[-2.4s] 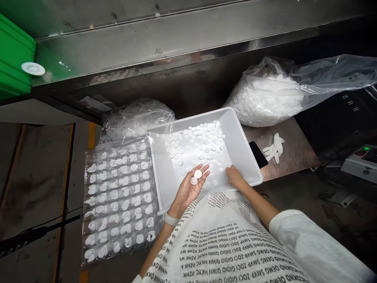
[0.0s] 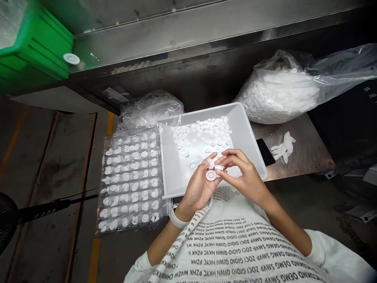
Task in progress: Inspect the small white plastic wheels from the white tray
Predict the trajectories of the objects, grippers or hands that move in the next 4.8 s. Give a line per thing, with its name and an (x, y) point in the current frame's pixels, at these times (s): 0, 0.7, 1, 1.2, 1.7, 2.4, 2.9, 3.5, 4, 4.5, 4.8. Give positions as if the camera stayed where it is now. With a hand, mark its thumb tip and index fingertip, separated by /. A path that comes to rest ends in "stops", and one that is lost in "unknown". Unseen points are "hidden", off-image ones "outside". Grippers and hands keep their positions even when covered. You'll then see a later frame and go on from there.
handful of small white plastic wheels: (213, 169) (216, 170) (216, 170) (217, 170) (217, 170) (221, 172) (221, 173) (220, 172) (221, 171) (219, 167) (220, 167)
left hand: (210, 160)/(216, 153) (212, 161)/(220, 158) (211, 161)/(221, 158) (210, 161)/(221, 154) (207, 163)/(223, 155) (213, 167)/(226, 155) (213, 168)/(226, 156) (211, 166)/(225, 155) (211, 165)/(227, 155) (213, 167)/(221, 151) (213, 167)/(223, 153)
right hand: (219, 170)/(221, 166) (226, 169)/(222, 163) (226, 168)/(223, 162) (226, 169)/(224, 156) (222, 175)/(221, 153) (225, 165)/(223, 155) (227, 168)/(224, 157) (224, 184)/(224, 154) (227, 172)/(227, 152) (215, 184)/(228, 151) (215, 184)/(227, 151)

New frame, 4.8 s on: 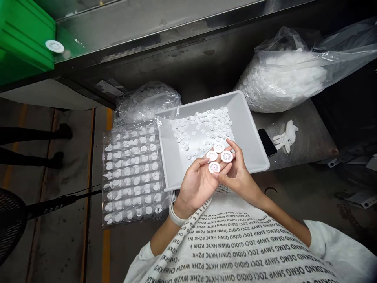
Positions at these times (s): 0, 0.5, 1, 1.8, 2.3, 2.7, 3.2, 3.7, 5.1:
handful of small white plastic wheels: (219, 157) (219, 158) (217, 158) (222, 153) (224, 150) (221, 153) (223, 153) (224, 153) (227, 153)
left hand: (212, 158)/(222, 142) (212, 157)/(222, 143) (210, 156)/(221, 143) (231, 157)/(226, 136) (202, 146)/(203, 132) (202, 144)/(212, 143) (205, 144)/(215, 139) (206, 145)/(218, 139) (215, 151)/(219, 140)
right hand: (214, 174)/(226, 141) (214, 175)/(226, 141) (224, 165)/(227, 143) (235, 140)/(223, 129) (239, 136)/(222, 122) (244, 134)/(215, 124) (245, 136)/(216, 127) (251, 136)/(218, 127) (258, 135)/(221, 127)

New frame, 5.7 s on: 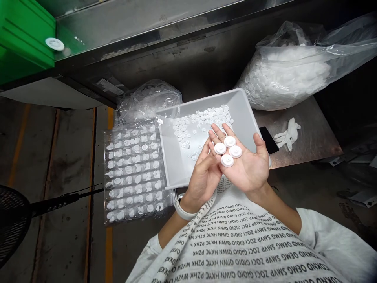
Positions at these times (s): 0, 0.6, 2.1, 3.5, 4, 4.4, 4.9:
handful of small white plastic wheels: (228, 150) (230, 150) (239, 143) (243, 141) (239, 145) (246, 149) (251, 153)
small white plastic wheel: (227, 160) (228, 162) (146, 98) hidden hidden hidden hidden
small white plastic wheel: hidden hidden hidden (207, 158) (237, 155) (242, 158) (244, 164)
left hand: (223, 154)/(216, 129) (236, 168)/(214, 129) (150, 93)/(145, 90) (212, 153)/(210, 150) (241, 158)/(234, 154) (242, 171)/(238, 158) (241, 175)/(239, 163)
right hand: (256, 131)/(222, 124) (258, 134)/(228, 122) (254, 133)/(238, 127) (266, 128)/(244, 116) (264, 133)/(241, 118) (275, 136)/(251, 118) (285, 140)/(260, 118)

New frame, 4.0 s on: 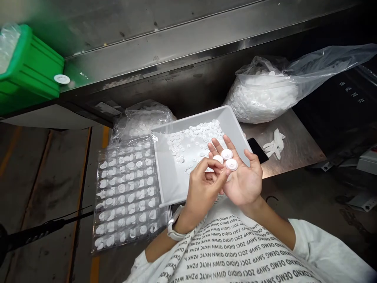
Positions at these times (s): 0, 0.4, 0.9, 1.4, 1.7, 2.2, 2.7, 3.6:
handful of small white plastic wheels: (226, 160) (230, 163) (234, 167) (234, 167) (233, 168) (232, 168) (231, 170) (201, 170)
small white plastic wheel: (224, 169) (228, 172) (229, 177) (229, 177) (229, 177) (229, 182) (229, 180) hidden
left hand: (227, 171)/(221, 168) (228, 184)/(224, 172) (228, 188)/(224, 177) (229, 189)/(224, 176) (230, 190)/(225, 177) (228, 187)/(227, 182) (207, 171)/(212, 171) (193, 159)/(217, 150)
right hand: (245, 148)/(225, 135) (253, 151)/(232, 136) (260, 154)/(237, 137) (261, 156)/(238, 139) (260, 156)/(236, 139) (258, 155)/(235, 140) (256, 155)/(233, 141) (196, 179)/(192, 147)

